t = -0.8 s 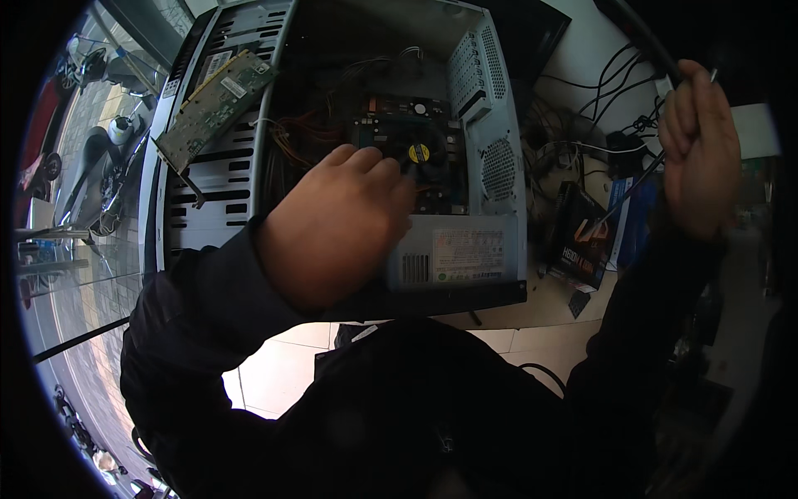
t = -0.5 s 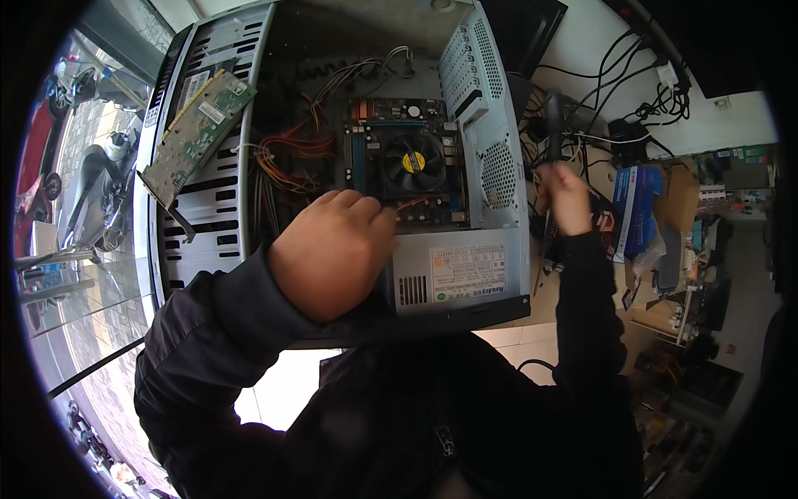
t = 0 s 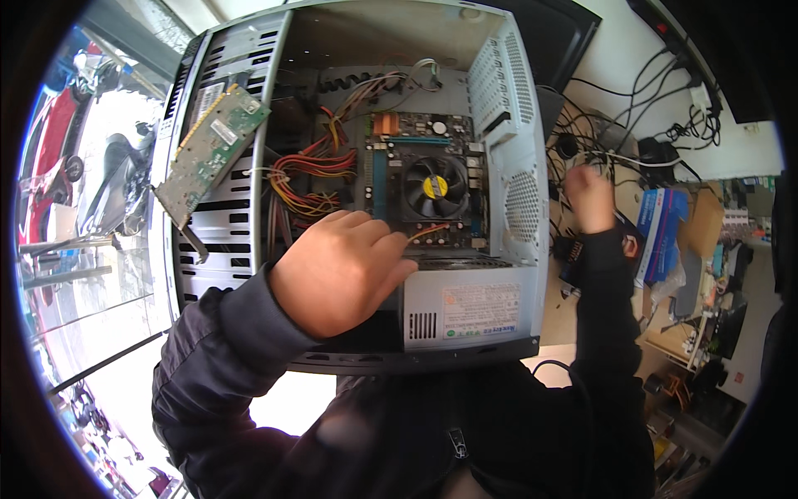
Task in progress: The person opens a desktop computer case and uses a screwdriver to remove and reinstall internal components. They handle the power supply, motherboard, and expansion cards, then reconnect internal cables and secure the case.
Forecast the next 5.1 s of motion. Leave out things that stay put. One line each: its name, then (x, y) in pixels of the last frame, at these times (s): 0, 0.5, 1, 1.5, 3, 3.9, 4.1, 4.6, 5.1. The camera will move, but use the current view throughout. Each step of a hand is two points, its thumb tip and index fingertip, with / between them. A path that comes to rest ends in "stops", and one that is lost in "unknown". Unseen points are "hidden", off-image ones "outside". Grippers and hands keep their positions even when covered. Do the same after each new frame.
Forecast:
green expansion card: (212, 156) (216, 136) (370, 30) (392, 102) (431, 117) stops
left hand: (395, 264)/(397, 242) (215, 177)/(191, 115) outside (326, 101)/(332, 71) (379, 117)/(385, 110) (382, 112)/(376, 108) (375, 120)/(378, 110) (385, 117)/(378, 114) (378, 126)/(381, 115)
right hand: (570, 175)/(571, 173) (477, 103)/(466, 91) outside (422, 106)/(417, 90) (490, 113)/(493, 109) (483, 111)/(482, 107) stops

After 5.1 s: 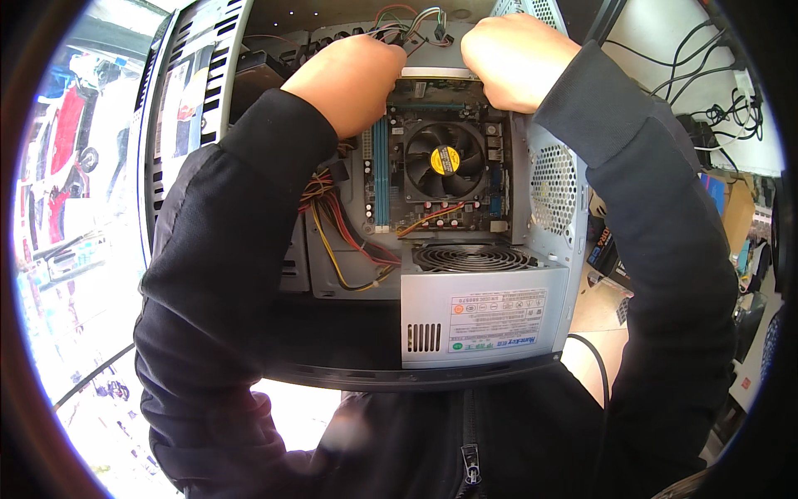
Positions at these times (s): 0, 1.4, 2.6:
right hand: (505, 71)/(498, 64) (505, 66)/(506, 57) (481, 77)/(477, 70)

